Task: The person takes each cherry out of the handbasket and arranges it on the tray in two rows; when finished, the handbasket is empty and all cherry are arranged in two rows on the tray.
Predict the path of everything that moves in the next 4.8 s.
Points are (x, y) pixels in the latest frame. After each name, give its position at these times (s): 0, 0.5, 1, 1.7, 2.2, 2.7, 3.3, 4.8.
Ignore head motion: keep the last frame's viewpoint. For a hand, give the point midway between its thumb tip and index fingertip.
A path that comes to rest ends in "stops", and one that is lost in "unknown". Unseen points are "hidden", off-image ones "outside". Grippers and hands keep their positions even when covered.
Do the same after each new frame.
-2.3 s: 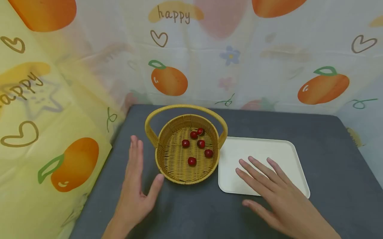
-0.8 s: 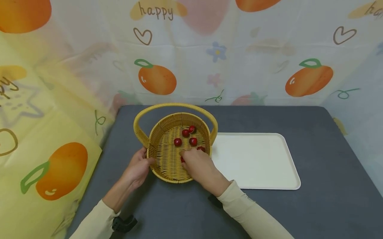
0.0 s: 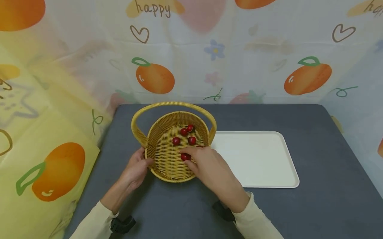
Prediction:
red cherry: (186, 157) (236, 146) (227, 142) (223, 142) (222, 142) stops
right hand: (179, 159) (230, 147) (222, 144) (218, 142) (217, 143) (224, 142) (206, 148) (192, 147)

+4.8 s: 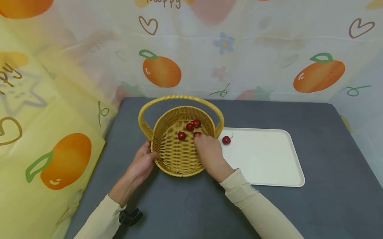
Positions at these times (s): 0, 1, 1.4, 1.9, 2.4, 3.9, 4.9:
red cherry: hidden (210, 150) (243, 152) (256, 144) (250, 141) (246, 141) hidden
right hand: (197, 142) (203, 154) (235, 155) (249, 143) (246, 139) (243, 139) (205, 135)

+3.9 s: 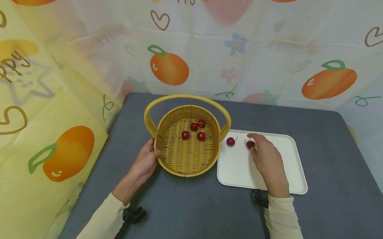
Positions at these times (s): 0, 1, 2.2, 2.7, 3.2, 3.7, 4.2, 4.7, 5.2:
red cherry: (186, 135) (186, 135) (186, 135) (184, 137) (183, 135) (195, 149) (241, 152) (268, 150) (270, 150)
right hand: (247, 142) (212, 137) (177, 135) (183, 138) (179, 138) (193, 153) (237, 155) (263, 151) (266, 151)

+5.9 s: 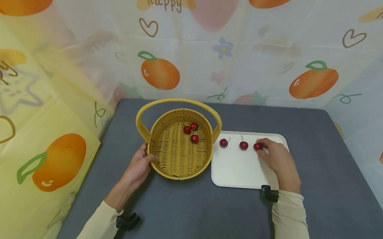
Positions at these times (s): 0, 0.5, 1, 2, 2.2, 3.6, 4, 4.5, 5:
right hand: (254, 147) (253, 145) (256, 143) (241, 142) (230, 147) (186, 134) (186, 135) (185, 133) (182, 135)

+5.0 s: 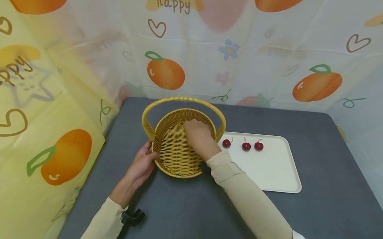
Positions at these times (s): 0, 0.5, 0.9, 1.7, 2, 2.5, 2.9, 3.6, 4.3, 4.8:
red cherry: hidden hidden (200, 147) (233, 160) (230, 163) (229, 160) (229, 160) (228, 161) (227, 160) hidden
right hand: (186, 135) (188, 140) (196, 147) (228, 161) (226, 163) (225, 161) (225, 160) (225, 160) (219, 155) (192, 139)

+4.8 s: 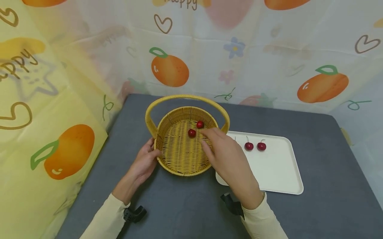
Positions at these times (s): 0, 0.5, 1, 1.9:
right hand: (196, 138) (180, 125) (183, 131) (186, 130)

